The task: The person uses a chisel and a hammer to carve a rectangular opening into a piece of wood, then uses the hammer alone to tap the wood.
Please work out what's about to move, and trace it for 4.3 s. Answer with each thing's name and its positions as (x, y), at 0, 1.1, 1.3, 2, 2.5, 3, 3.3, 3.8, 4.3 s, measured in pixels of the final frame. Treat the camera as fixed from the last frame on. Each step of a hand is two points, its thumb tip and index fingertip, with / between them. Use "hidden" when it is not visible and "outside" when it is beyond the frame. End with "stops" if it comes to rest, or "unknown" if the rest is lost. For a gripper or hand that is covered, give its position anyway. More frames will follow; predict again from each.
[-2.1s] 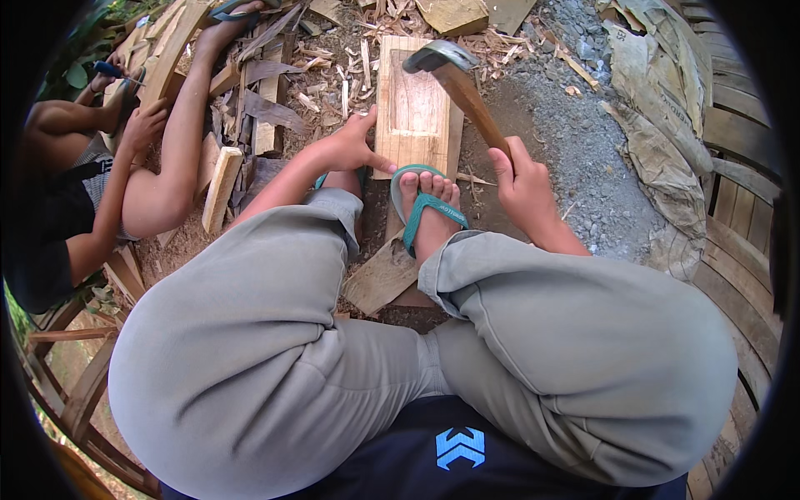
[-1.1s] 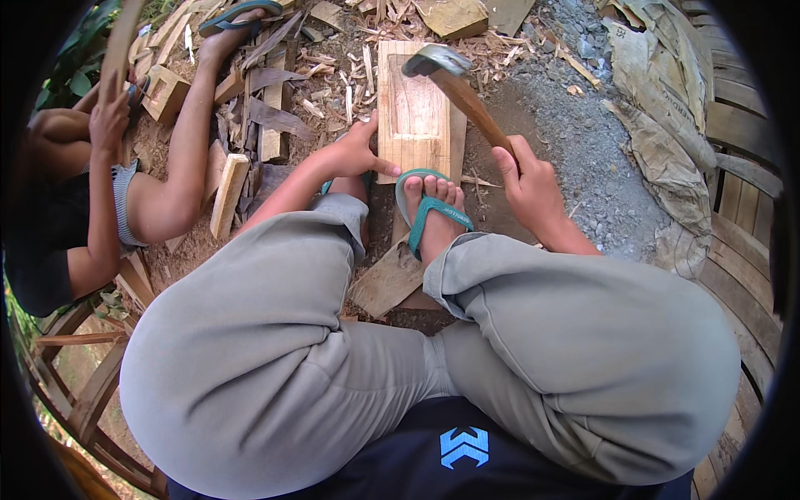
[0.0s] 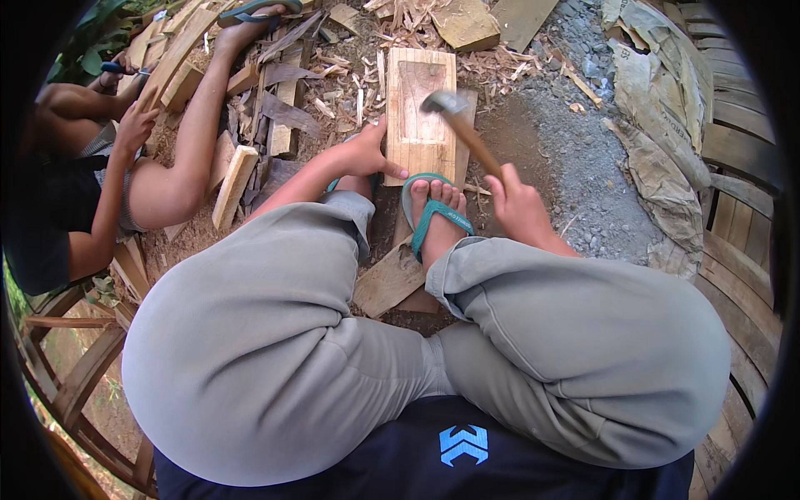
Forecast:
claw hammer with wooden handle: (470, 137) (450, 112) (456, 104) (517, 61) (516, 72) (544, 113) (521, 134) (527, 158) (532, 145)
wooden block with carved rectangular hollow: (420, 115) (411, 114) (415, 114) (453, 125) (440, 119) (429, 139) (433, 134) (430, 146) (440, 143)
left hand: (406, 178)/(387, 117) (400, 177)/(392, 120) (398, 176)/(392, 127) (399, 148)/(400, 101) (397, 132)/(367, 112) (355, 88)/(368, 110) (355, 89)/(364, 104) (346, 124)/(356, 110) (375, 129)/(360, 109)
right hand: (493, 178)/(505, 180) (483, 136)/(496, 140) (478, 145)/(490, 148) (510, 101)/(527, 108) (494, 109)/(510, 107) (512, 142)/(529, 149) (487, 178)/(508, 167) (498, 172)/(508, 179) (504, 160)/(512, 167)

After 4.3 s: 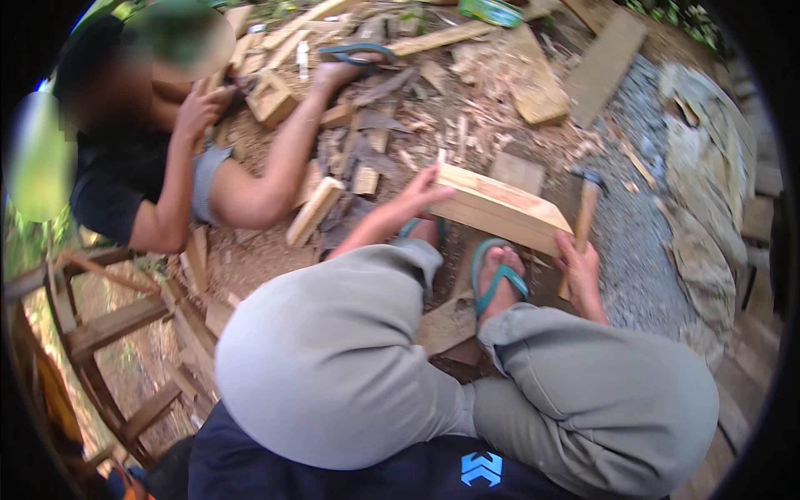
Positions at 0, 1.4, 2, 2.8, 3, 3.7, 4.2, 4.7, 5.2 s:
claw hammer with wooden handle: (582, 220) hidden (579, 142) (558, 237) (577, 218) (550, 225) (564, 224) (554, 224) (572, 221)
wooden block with carved rectangular hollow: (502, 210) (507, 160) (507, 199) (512, 213) (504, 214) (508, 213) stops
left hand: (447, 190)/(433, 167) (489, 169)/(451, 138) (443, 196)/(444, 190) (461, 226)/(457, 206) (458, 226)/(456, 208) (459, 223)/(456, 208) stops
right hand: (557, 232)/(563, 239) (584, 191)/(585, 192) (561, 174)/(570, 169) (576, 265)/(585, 259) (588, 258)/(590, 254) (573, 260)/(580, 269) (574, 262)/(576, 272) (576, 251)/(579, 269) (573, 256)/(575, 275)

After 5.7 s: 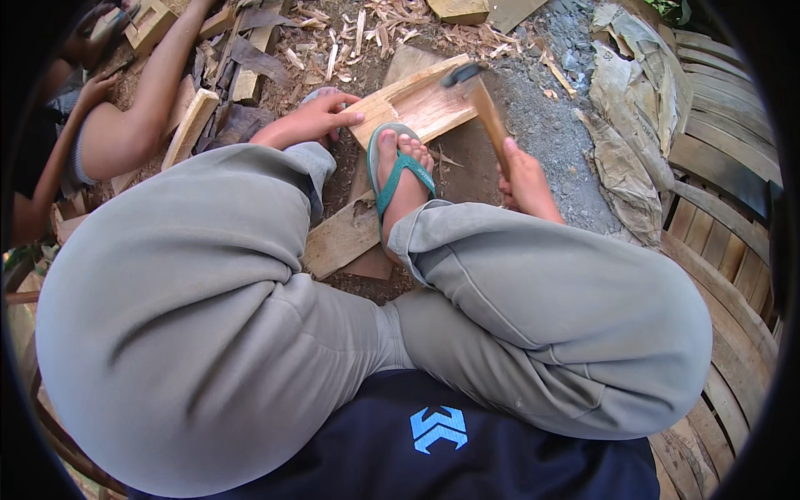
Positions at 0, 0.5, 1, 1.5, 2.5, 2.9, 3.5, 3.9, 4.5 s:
claw hammer with wooden handle: (490, 119) (463, 131) (477, 102) (458, 123) (768, 242) (684, 62) outside outside outside
right hand: (508, 143)/(498, 171) (489, 149)/(492, 170) (493, 145)/(498, 161) (485, 154)/(498, 165) (732, 287)/(735, 282) (683, 140)/(691, 123) (594, 21)/(581, 8) outside (618, 35)/(610, 29)

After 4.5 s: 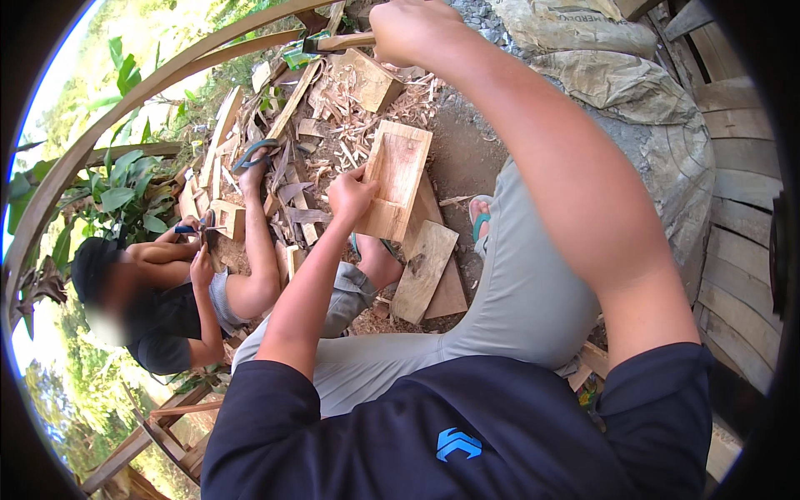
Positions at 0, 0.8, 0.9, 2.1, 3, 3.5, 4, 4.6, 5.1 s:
claw hammer with wooden handle: (346, 41) (368, 41) (369, 40) (434, 3) (412, 78) (446, 127) (425, 102) (408, 108) (383, 128)
wooden block with carved rectangular hollow: (392, 180) (346, 194) (347, 196) (292, 92) (296, 180) (277, 230) (288, 235) (320, 219) (332, 223)
left hand: (375, 184)/(362, 167) (315, 185)/(305, 155) (316, 186)/(306, 156) (231, 186)/(225, 185) (303, 196)/(256, 203) (282, 201)/(238, 209) (287, 216)/(252, 214) (302, 218)/(274, 215) (308, 223)/(276, 216)
right hand: (389, 45)/(392, 40) (370, 138)/(398, 85) (371, 139)/(399, 86) (374, 57)/(414, 40) (372, 133)/(388, 122) (409, 124)/(415, 132) (400, 162)/(439, 138) (392, 181)/(436, 135) (386, 202)/(416, 152)

